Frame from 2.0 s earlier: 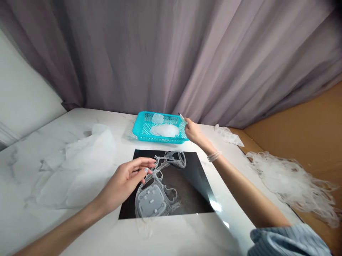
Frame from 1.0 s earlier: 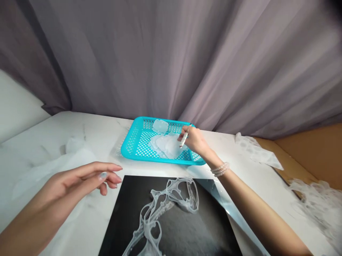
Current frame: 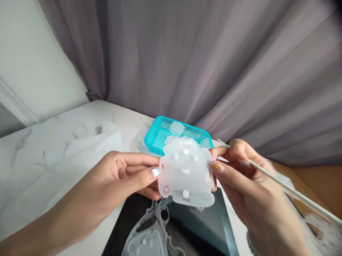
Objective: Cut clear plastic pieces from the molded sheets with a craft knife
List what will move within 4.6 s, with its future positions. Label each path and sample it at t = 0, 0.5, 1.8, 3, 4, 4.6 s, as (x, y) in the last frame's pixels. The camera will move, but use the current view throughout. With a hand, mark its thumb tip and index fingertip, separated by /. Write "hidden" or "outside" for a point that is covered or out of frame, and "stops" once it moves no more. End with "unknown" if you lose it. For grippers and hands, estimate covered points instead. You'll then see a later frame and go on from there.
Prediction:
white craft knife: (281, 185) (261, 175) outside outside outside outside
translucent plastic piece: (186, 173) (187, 171) (186, 146) stops
translucent plastic piece: (145, 244) (145, 244) (145, 244) (183, 225) (179, 224) (179, 222)
stringy plastic offcut frame: (159, 217) (159, 217) (179, 210) (178, 201) (175, 204) (175, 204)
left hand: (161, 167)/(168, 162) (158, 167)/(165, 158) (162, 223)/(169, 210) outside/(171, 246) outside outside
right hand: (212, 162)/(241, 170) (206, 159)/(234, 166) outside (227, 250)/(200, 236) outside outside

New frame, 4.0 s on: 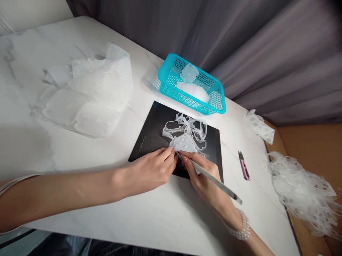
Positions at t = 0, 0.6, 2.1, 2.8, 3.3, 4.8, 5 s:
white craft knife: (211, 178) (207, 190) (312, 206) (227, 189) (226, 159) (258, 185) (227, 195)
translucent plastic piece: (184, 145) (184, 144) (212, 146) (173, 161) (175, 146) (197, 149) (178, 149)
stringy plastic offcut frame: (186, 130) (187, 129) (195, 135) (199, 135) (196, 138) (204, 133) (204, 133)
left hand: (167, 167)/(176, 157) (167, 166)/(175, 158) (188, 144)/(190, 160) (187, 167)/(185, 169) (194, 141)/(193, 146) (178, 128)/(186, 149) (179, 135)/(190, 142)
right hand: (186, 158)/(178, 154) (186, 162)/(177, 156) (244, 168)/(236, 158) (194, 157)/(213, 169) (216, 141)/(226, 149) (212, 152)/(239, 170) (202, 175)/(214, 196)

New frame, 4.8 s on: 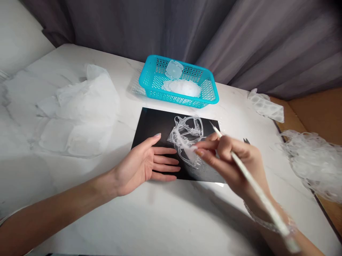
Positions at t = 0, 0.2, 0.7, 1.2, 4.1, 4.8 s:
white craft knife: (251, 181) (222, 197) (256, 182) (235, 176) (237, 120) (129, 116)
translucent plastic piece: (188, 150) (170, 153) (169, 150) (171, 153) hidden hidden
molded clear plastic sheet: (83, 114) (83, 114) (83, 114) (83, 114) (85, 116) (30, 106)
left hand: (163, 132)/(179, 151) (164, 140)/(177, 144) (161, 142)/(176, 139) (161, 141)/(178, 141) (74, 102)/(71, 97) outside
right hand: (200, 152)/(230, 166) (194, 178)/(209, 199) (202, 145)/(232, 164) (184, 154)/(212, 159) (233, 120)/(235, 116) (128, 115)/(125, 117)

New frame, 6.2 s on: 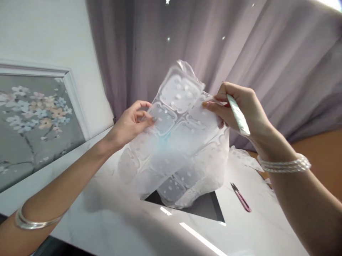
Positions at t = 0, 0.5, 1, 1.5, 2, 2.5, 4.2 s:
white craft knife: (237, 114) (224, 135) (202, 147) (235, 150) (226, 161) (212, 161) (308, 162)
molded clear plastic sheet: (179, 139) (193, 171) (195, 177) (212, 179) (211, 189) (213, 197) (252, 201)
molded clear plastic sheet: hidden hidden (158, 172) (171, 177) (173, 183) (172, 188) hidden
left hand: (159, 117)/(153, 102) (188, 136)/(190, 137) (195, 141)/(195, 145) (194, 136)/(193, 145) (195, 144)/(192, 156) (190, 146)/(192, 152) unknown
right hand: (202, 105)/(227, 105) (199, 140)/(216, 136) (196, 142)/(204, 142) (209, 134)/(229, 141) (202, 146)/(223, 151) (204, 152)/(213, 159) (270, 154)/(288, 163)

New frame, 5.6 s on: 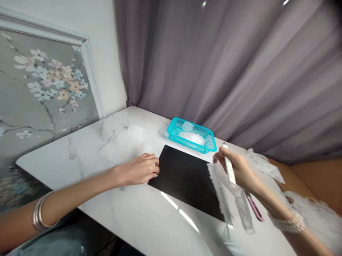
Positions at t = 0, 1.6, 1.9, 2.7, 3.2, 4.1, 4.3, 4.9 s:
white craft knife: (229, 167) (254, 211) (248, 180) (228, 180) (227, 185) (218, 189) (290, 189) (258, 188)
molded clear plastic sheet: (230, 203) (183, 193) (184, 192) (182, 198) stops
translucent plastic piece: hidden (208, 174) (208, 174) (208, 174) (208, 174) (208, 174) (243, 178) (208, 185)
right hand: (219, 160)/(226, 164) (239, 198)/(247, 204) (237, 169)/(224, 168) (212, 173)/(206, 174) (212, 176)/(206, 178) (212, 177)/(207, 169) (260, 177)/(256, 176) (237, 173)/(229, 170)

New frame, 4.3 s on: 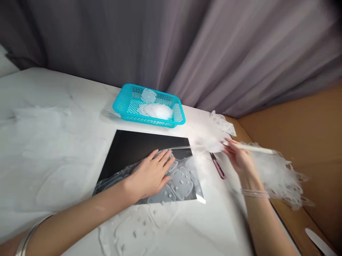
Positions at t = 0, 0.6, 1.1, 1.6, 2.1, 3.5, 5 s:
white craft knife: (251, 148) (240, 175) (221, 184) (203, 165) (250, 209) (247, 212) (234, 186)
molded clear plastic sheet: (150, 196) (150, 196) (150, 196) (143, 197) (152, 205) stops
translucent plastic piece: (209, 142) (178, 164) (176, 169) (185, 179) (179, 164) (180, 157) (184, 157)
left hand: (172, 176)/(175, 159) (176, 146)/(188, 164) (186, 169)/(185, 170) (200, 182)/(200, 186) (196, 162)/(201, 160) (184, 154)/(185, 148) (171, 145)/(188, 147)
right hand: (226, 142)/(222, 142) (213, 157)/(202, 153) (189, 167)/(206, 170) (195, 158)/(201, 163) (199, 169)/(221, 183) (204, 167)/(227, 190) (200, 161)/(217, 173)

